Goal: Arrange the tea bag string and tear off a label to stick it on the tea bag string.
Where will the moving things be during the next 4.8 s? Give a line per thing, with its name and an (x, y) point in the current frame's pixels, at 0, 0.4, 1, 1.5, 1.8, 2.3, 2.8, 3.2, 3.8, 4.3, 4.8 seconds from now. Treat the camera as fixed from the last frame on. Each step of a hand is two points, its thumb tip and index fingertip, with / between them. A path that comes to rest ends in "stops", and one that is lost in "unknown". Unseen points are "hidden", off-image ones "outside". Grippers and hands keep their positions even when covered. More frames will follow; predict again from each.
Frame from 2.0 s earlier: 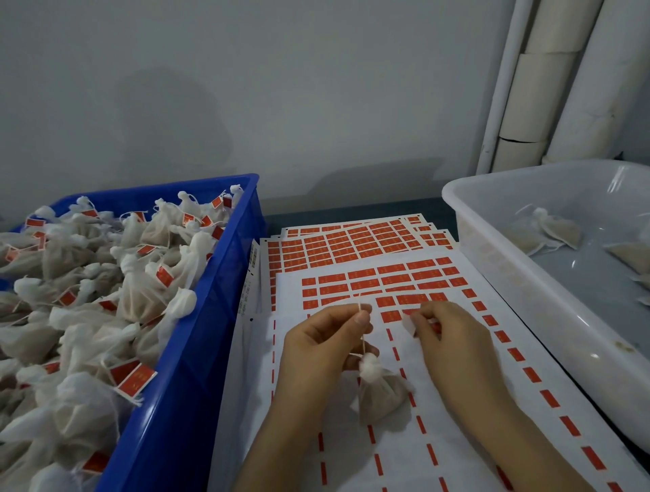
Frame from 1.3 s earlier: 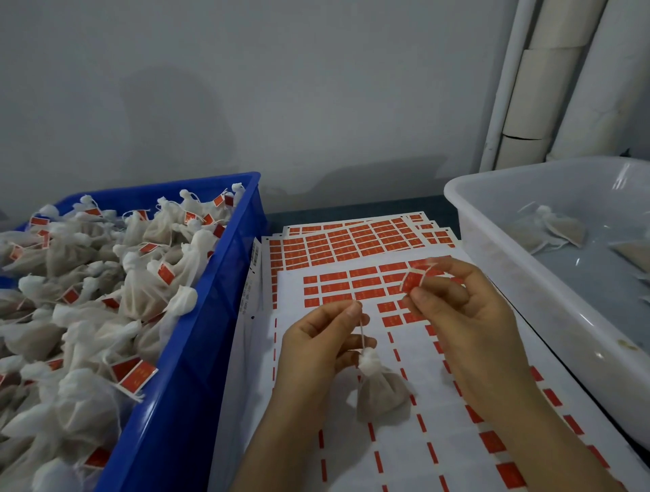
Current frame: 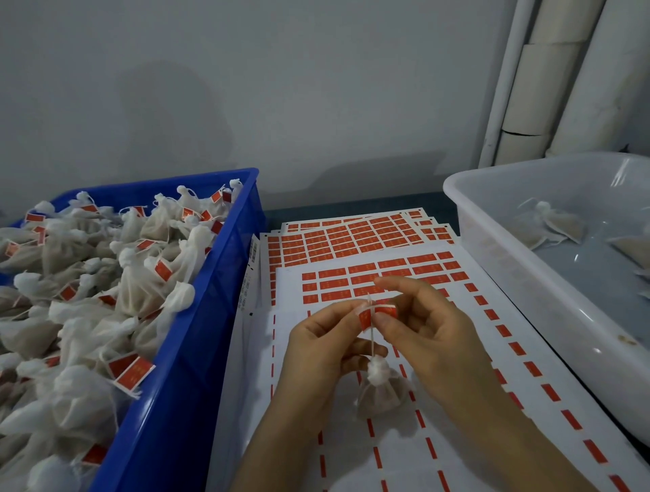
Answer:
small white drawstring tea bag: (380, 390) (382, 387) (381, 385) (382, 385) (378, 383) (372, 377) stops
red sticker label: (377, 313) (376, 313) (375, 321) (380, 313) (381, 312) (383, 313) (366, 304) (369, 304) (368, 302) (371, 304) (372, 309)
left hand: (368, 308)/(385, 299) (357, 296)/(384, 294) (395, 325)/(379, 293) (386, 311)/(360, 300) (383, 315)/(374, 308) (384, 320)/(381, 299) (356, 300)/(367, 301) (354, 301)/(365, 299) (354, 301)/(363, 298) (355, 300)/(360, 294) (358, 304)/(361, 297)
right hand: (375, 320)/(373, 283) (378, 318)/(379, 282) (381, 306)/(387, 304) (388, 299)/(391, 303) (387, 299)/(392, 303) (386, 311)/(390, 302) (384, 306)/(385, 288) (371, 320)/(371, 306) (376, 315)/(372, 304) (373, 312)/(375, 307) (378, 315)/(375, 302)

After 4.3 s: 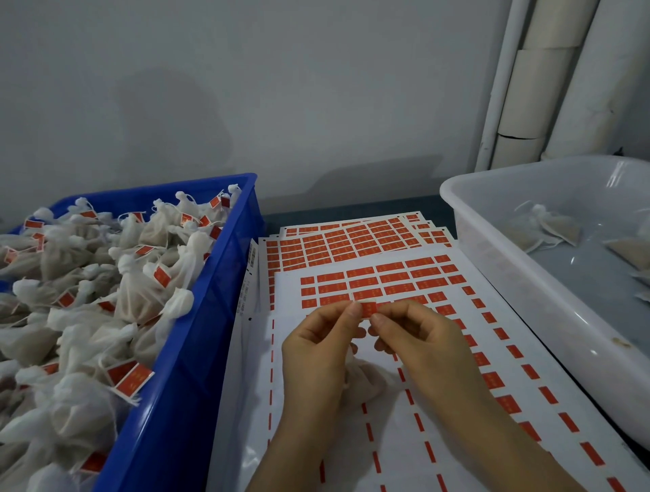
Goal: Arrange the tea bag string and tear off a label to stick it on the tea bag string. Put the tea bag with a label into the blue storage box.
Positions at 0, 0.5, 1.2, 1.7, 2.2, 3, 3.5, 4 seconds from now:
small white drawstring tea bag: (364, 382) (365, 382) (366, 382) (365, 380) (352, 367) (252, 243) (213, 253) (176, 262)
red sticker label: (369, 308) (370, 314) (374, 311) (363, 307) (345, 304) hidden hidden hidden
left hand: (353, 305)/(357, 298) (356, 309)/(358, 302) (361, 305)/(366, 303) (352, 307)/(354, 302) (330, 301)/(334, 303) (315, 314)/(336, 317) unknown
right hand: (371, 317)/(372, 311) (376, 320)/(372, 307) (384, 313)/(381, 307) (373, 321)/(369, 307) (335, 358)/(340, 356) (249, 226)/(264, 214) unknown

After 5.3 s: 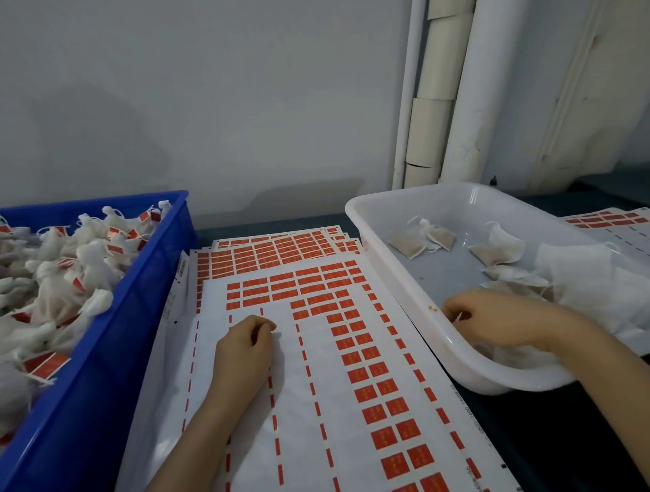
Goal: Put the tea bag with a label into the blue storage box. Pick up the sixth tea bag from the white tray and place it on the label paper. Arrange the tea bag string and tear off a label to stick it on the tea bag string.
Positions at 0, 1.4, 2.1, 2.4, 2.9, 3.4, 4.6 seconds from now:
white drawstring tea bag: hidden (336, 255) (272, 314) (275, 320) (285, 325) (270, 318) (266, 329)
left hand: (266, 322)/(276, 323) (253, 296)/(262, 294) (292, 310)/(275, 307) (297, 314)/(277, 299) (315, 332)/(296, 298) (259, 301)/(272, 306) (288, 307)/(282, 308)
right hand: (442, 333)/(440, 337) (334, 223)/(325, 215) (306, 275)/(292, 281) (284, 303)/(290, 305) (278, 303)/(286, 307) (293, 288)/(294, 271) (300, 286)/(294, 291)

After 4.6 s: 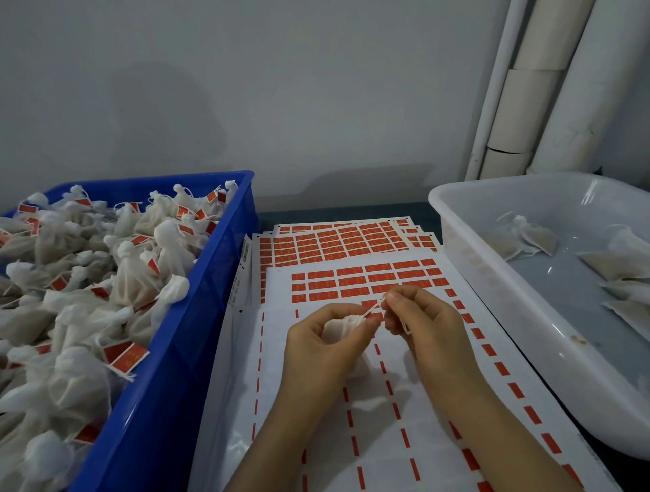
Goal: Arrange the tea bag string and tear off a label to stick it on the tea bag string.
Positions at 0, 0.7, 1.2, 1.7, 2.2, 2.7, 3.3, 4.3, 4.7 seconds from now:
white drawstring tea bag: (347, 336) (346, 333) (348, 333) (350, 323) (346, 346) (328, 320) (337, 328) (337, 328) (351, 351)
left hand: (375, 314)/(367, 313) (369, 324)/(366, 316) (369, 324)/(367, 313) (361, 325)/(351, 333) (331, 298)/(365, 334) (341, 313)/(338, 311) (343, 318)/(330, 305) (341, 303)/(356, 302) (335, 308)/(354, 318)
right hand: (388, 290)/(382, 295) (401, 283)/(395, 286) (368, 314)/(375, 323) (365, 319)/(368, 315) (348, 333)/(349, 334) (340, 341)/(336, 333) (338, 349)/(342, 346) (340, 337)/(344, 335) (362, 323)/(360, 319)

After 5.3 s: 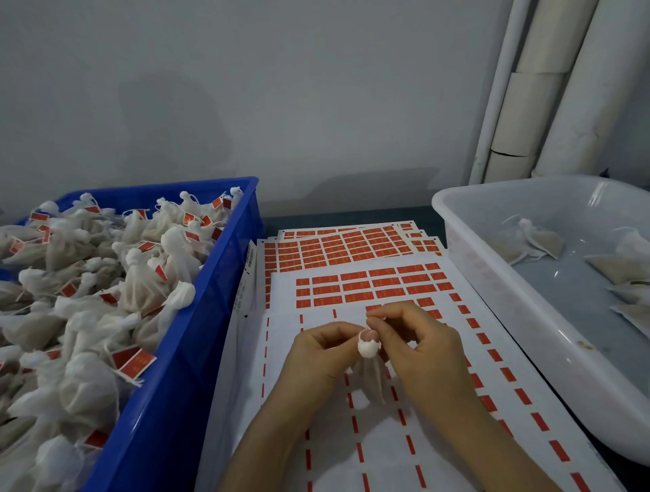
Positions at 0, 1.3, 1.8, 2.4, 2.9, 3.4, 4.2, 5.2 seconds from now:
white drawstring tea bag: (371, 363) (354, 371) (355, 379) (367, 372) (370, 382) (368, 411) (361, 406) (361, 407)
left hand: (370, 327)/(378, 329) (350, 307)/(355, 308) (358, 312)/(368, 318) (357, 313)/(362, 315) (368, 324)/(379, 332) (369, 317)/(393, 333) (347, 320)/(353, 323) (346, 319)/(353, 324)
right hand: (369, 330)/(369, 313) (355, 327)/(354, 332) (358, 331)/(350, 333) (401, 310)/(393, 300) (401, 298)/(394, 305) (378, 313)/(379, 313) (369, 323)/(376, 305) (371, 320)/(377, 312)

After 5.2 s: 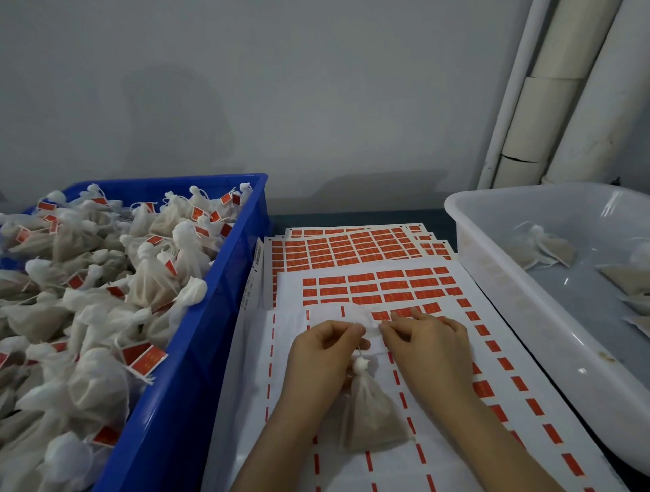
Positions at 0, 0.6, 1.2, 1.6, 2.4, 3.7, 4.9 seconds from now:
red sticker label: (387, 326) (387, 326) (404, 315) (423, 304) (412, 297) (377, 326) (372, 321)
left hand: (357, 320)/(364, 326) (346, 299)/(352, 301) (345, 300)/(351, 294) (338, 300)/(341, 295) (353, 308)/(358, 302) (360, 308)/(382, 308) (377, 321)/(386, 312)
right hand: (381, 322)/(386, 315) (381, 318)/(389, 312) (404, 307)/(407, 310) (429, 295)/(432, 293) (412, 300)/(414, 288) (377, 323)/(376, 294) (381, 320)/(388, 291)

